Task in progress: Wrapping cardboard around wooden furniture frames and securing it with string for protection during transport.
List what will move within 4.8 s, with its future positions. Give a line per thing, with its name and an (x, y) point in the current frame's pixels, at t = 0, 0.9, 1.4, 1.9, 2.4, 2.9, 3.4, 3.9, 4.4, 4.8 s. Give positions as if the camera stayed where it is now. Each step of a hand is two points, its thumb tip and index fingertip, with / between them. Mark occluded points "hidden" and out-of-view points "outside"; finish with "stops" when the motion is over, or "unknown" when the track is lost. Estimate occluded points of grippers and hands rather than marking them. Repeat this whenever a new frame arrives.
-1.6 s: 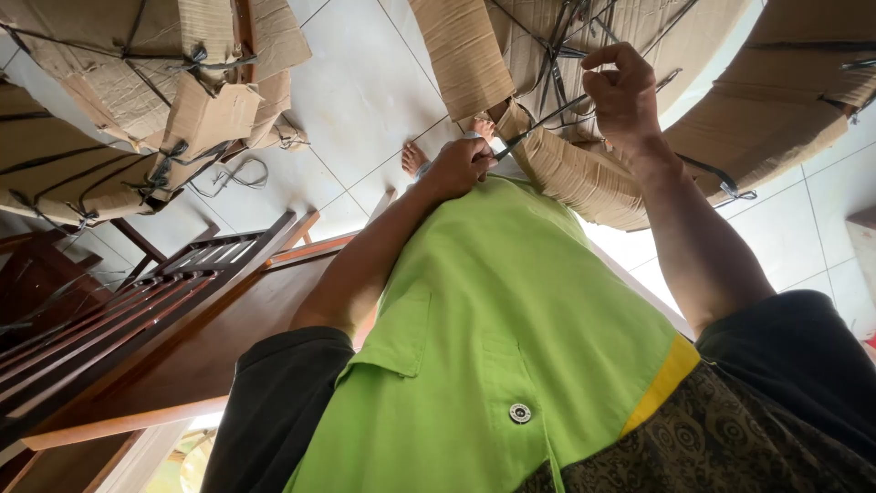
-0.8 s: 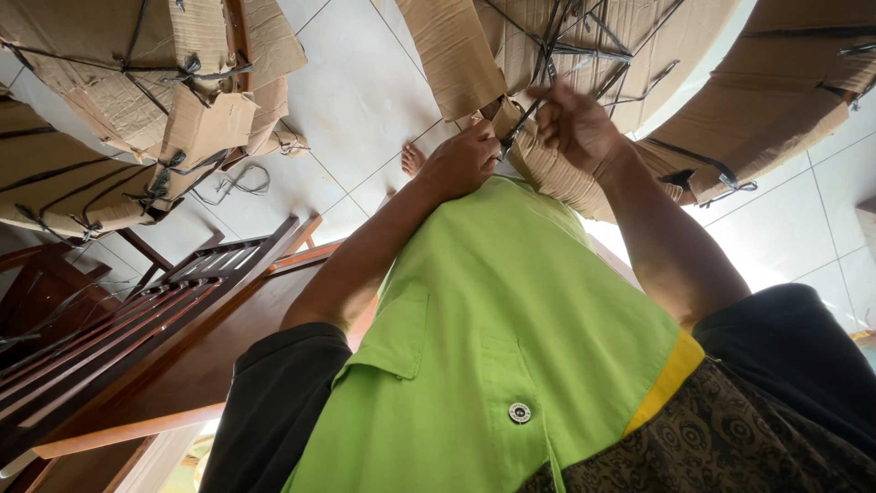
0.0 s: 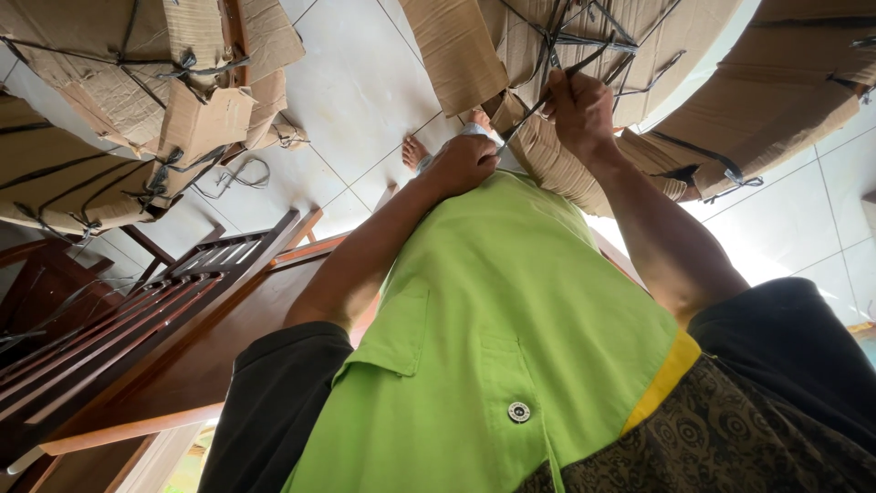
black plastic string: (520, 123) (528, 115) (532, 114) (531, 114) (523, 104) (514, 101) (518, 101) (520, 102) (522, 110) (524, 112)
left hand: (496, 159)/(477, 165) (499, 133)/(506, 151) (511, 112)/(507, 136) (539, 126)/(531, 117) (527, 121)/(525, 117) (523, 113)/(509, 98) (523, 119)/(511, 79) (514, 124)/(522, 76) (510, 127)/(508, 125) (525, 126)/(512, 123)
right hand: (553, 71)/(542, 99) (557, 75)/(549, 102) (555, 79)/(549, 103) (536, 103)/(538, 127) (531, 109)/(525, 109) (522, 119)/(527, 104) (532, 113)/(524, 107) (528, 112)/(523, 121) (528, 118)/(521, 129) (528, 117)/(526, 127)

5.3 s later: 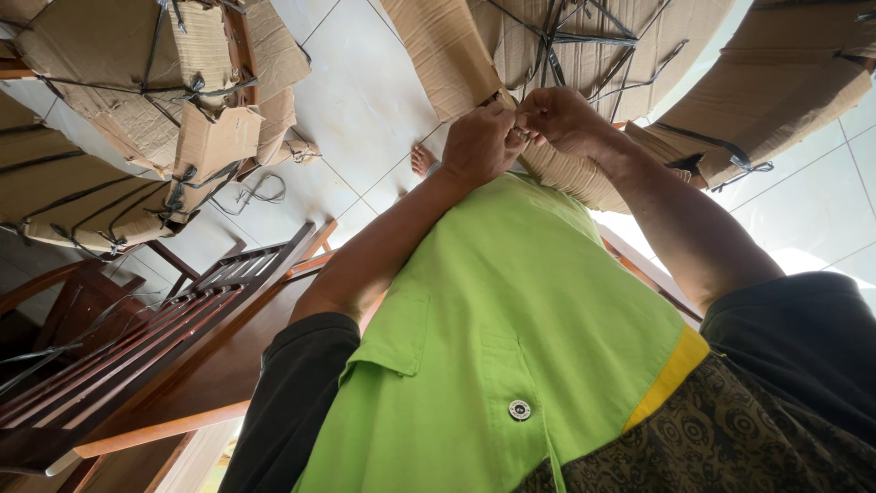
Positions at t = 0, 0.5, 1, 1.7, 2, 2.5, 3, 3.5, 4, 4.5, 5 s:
corrugated cardboard sheet: (443, 52) (443, 52) (443, 52) (443, 52) (453, 22) (447, 11) (436, 6) (439, 8) (445, 11) (445, 5) outside
left hand: (513, 136)/(509, 129) (507, 142)/(494, 147) (505, 146)/(488, 157) (418, 85)/(401, 70) (457, 27)/(397, 6) (427, 19)/outside (433, 6)/(410, 1) outside outside outside outside
right hand: (519, 122)/(520, 126) (525, 105)/(528, 116) (526, 104)/(533, 115) (484, 89)/(498, 39) (460, 103)/(467, 41) (458, 38)/(466, 40) outside/(449, 31) (458, 14)/(454, 20) (454, 11)/(450, 27) outside/(448, 13) (548, 41)/(561, 44)

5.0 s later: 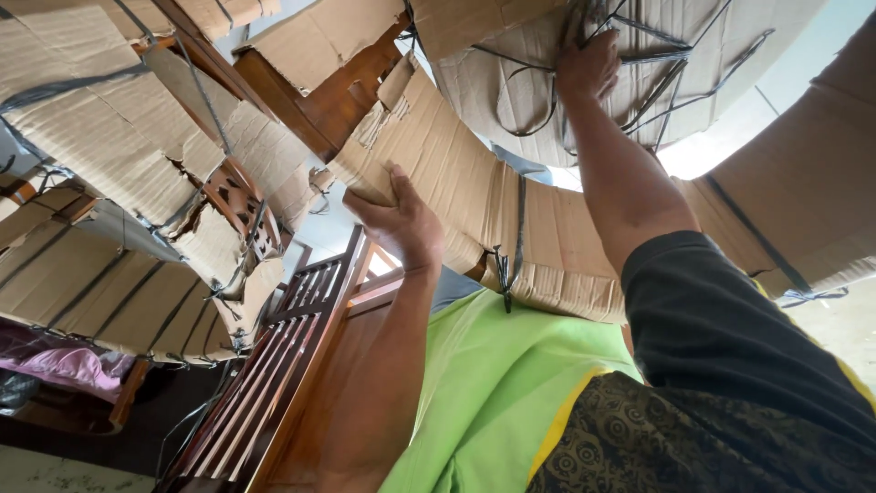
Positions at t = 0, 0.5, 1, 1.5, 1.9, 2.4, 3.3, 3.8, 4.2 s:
black plastic string: (597, 33) (647, 47) (678, 174) (688, 300) (677, 330) (615, 342) (498, 263) (501, 341) (438, 350)
corrugated cardboard sheet: (424, 162) (423, 169) (429, 169) (413, 180) (414, 179) (423, 172) (409, 188) stops
left hand: (396, 169)/(373, 177) (394, 172)/(372, 174) (391, 164)/(369, 171) (388, 169)/(368, 170) (394, 180)/(379, 182) (395, 167)/(385, 169) (477, 264)/(504, 249) (503, 324)/(503, 332) (347, 295)/(389, 295)
right hand: (575, 43)/(594, 45) (660, 77)/(633, 68) (691, 170)/(667, 158) outside outside (705, 305)/(703, 303) (506, 269)/(494, 274) (553, 358)/(578, 357) (489, 336)/(475, 354)

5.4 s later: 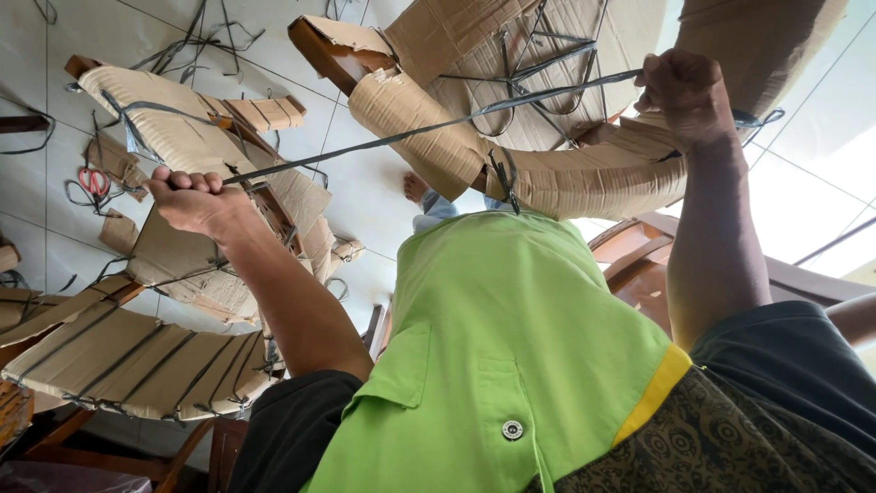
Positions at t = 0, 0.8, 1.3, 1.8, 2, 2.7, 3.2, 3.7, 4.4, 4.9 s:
black plastic string: (431, 129) (424, 142) (716, 118) (474, 113) (459, 114) (458, 105) (445, 106) (416, 108) (402, 109) (396, 99)
left hand: (160, 182)/(170, 182) (403, 89)/(445, 89) (445, 141)/(439, 125) (402, 154)/(405, 160) (405, 158)/(410, 163) (376, 159)/(388, 159) (363, 145)/(377, 139) (394, 111)/(399, 101) (417, 109)/(410, 96) (405, 101)/(413, 118)
right hand: (645, 56)/(643, 83) (459, 139)/(434, 128) (764, 46)/(770, 1) (487, 110)/(486, 107) (465, 109)/(461, 118) (460, 101)/(463, 107) (448, 105)/(439, 101) (422, 104)/(422, 110) (400, 105)/(400, 105) (401, 93)/(397, 86)

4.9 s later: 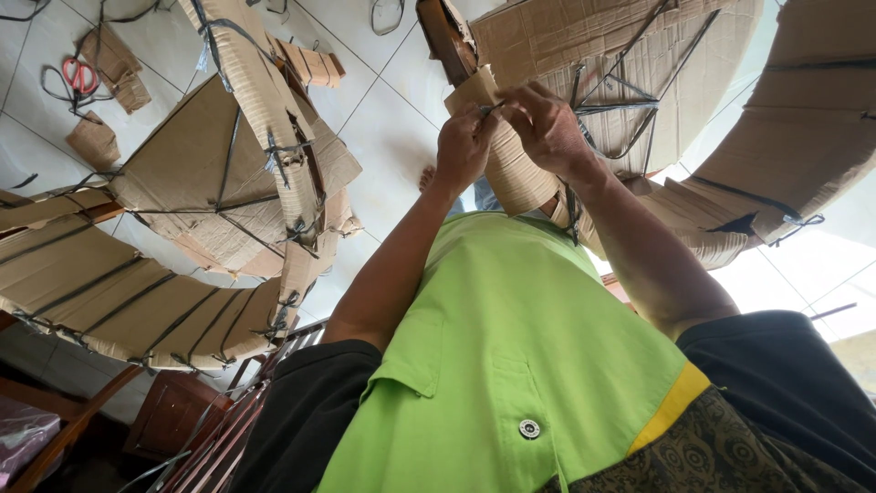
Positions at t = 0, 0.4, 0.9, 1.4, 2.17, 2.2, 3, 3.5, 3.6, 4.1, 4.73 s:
black plastic string: (490, 108) (504, 113) (485, 108) (479, 108) (480, 113) (480, 113) (494, 130) (497, 136) (498, 137) (501, 144) (500, 146)
left hand: (496, 112)/(494, 129) (486, 109)/(489, 109) (482, 102)/(479, 117) (478, 99)/(477, 114) (476, 99)/(472, 120) (475, 98)/(470, 121) (479, 141)/(480, 133) (496, 160)/(489, 135) (497, 159)/(489, 138) (509, 158)/(493, 148) (500, 157)/(497, 144)
right hand: (503, 106)/(497, 96) (534, 114)/(532, 123) (491, 114)/(489, 101) (490, 107)/(491, 113) (487, 118)/(485, 108) (484, 119)/(484, 110) (502, 130)/(502, 141) (510, 131)/(507, 146) (511, 134)/(499, 140) (516, 133)/(511, 145) (517, 135)/(510, 148)

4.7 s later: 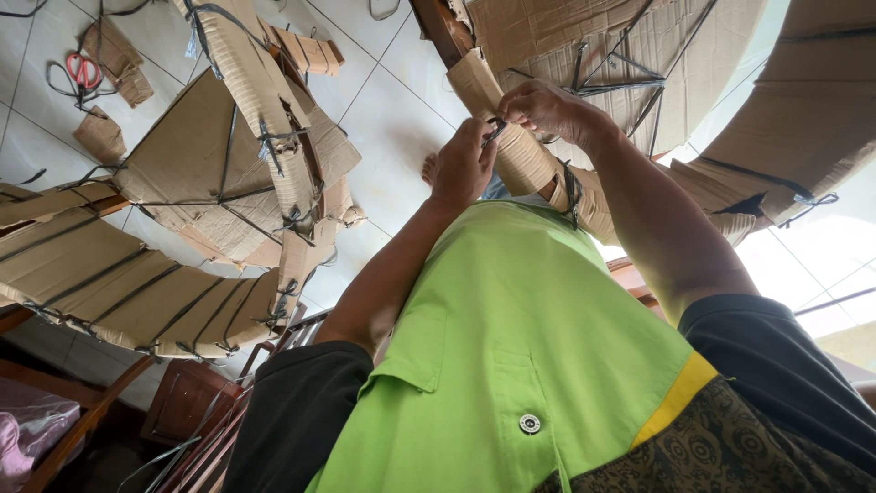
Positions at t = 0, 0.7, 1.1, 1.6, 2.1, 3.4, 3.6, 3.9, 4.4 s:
black plastic string: (494, 127) (494, 119) (492, 97) (493, 100) (501, 95) (484, 87) (484, 85) (484, 90) (490, 84)
left hand: (495, 139)/(491, 126) (486, 122)/(492, 143) (470, 107)/(469, 134) (462, 116)/(455, 140) (469, 106)/(483, 101) (489, 101)/(487, 111) (488, 93)/(484, 107) (488, 89)/(478, 90) (484, 109)/(470, 77)
right hand: (511, 116)/(505, 130) (505, 111)/(505, 123) (520, 71)/(506, 74) (527, 70)/(534, 87) (539, 71)/(534, 90) (493, 90)/(483, 92) (496, 92)/(491, 99) (485, 102)/(488, 102) (490, 95)/(497, 95)

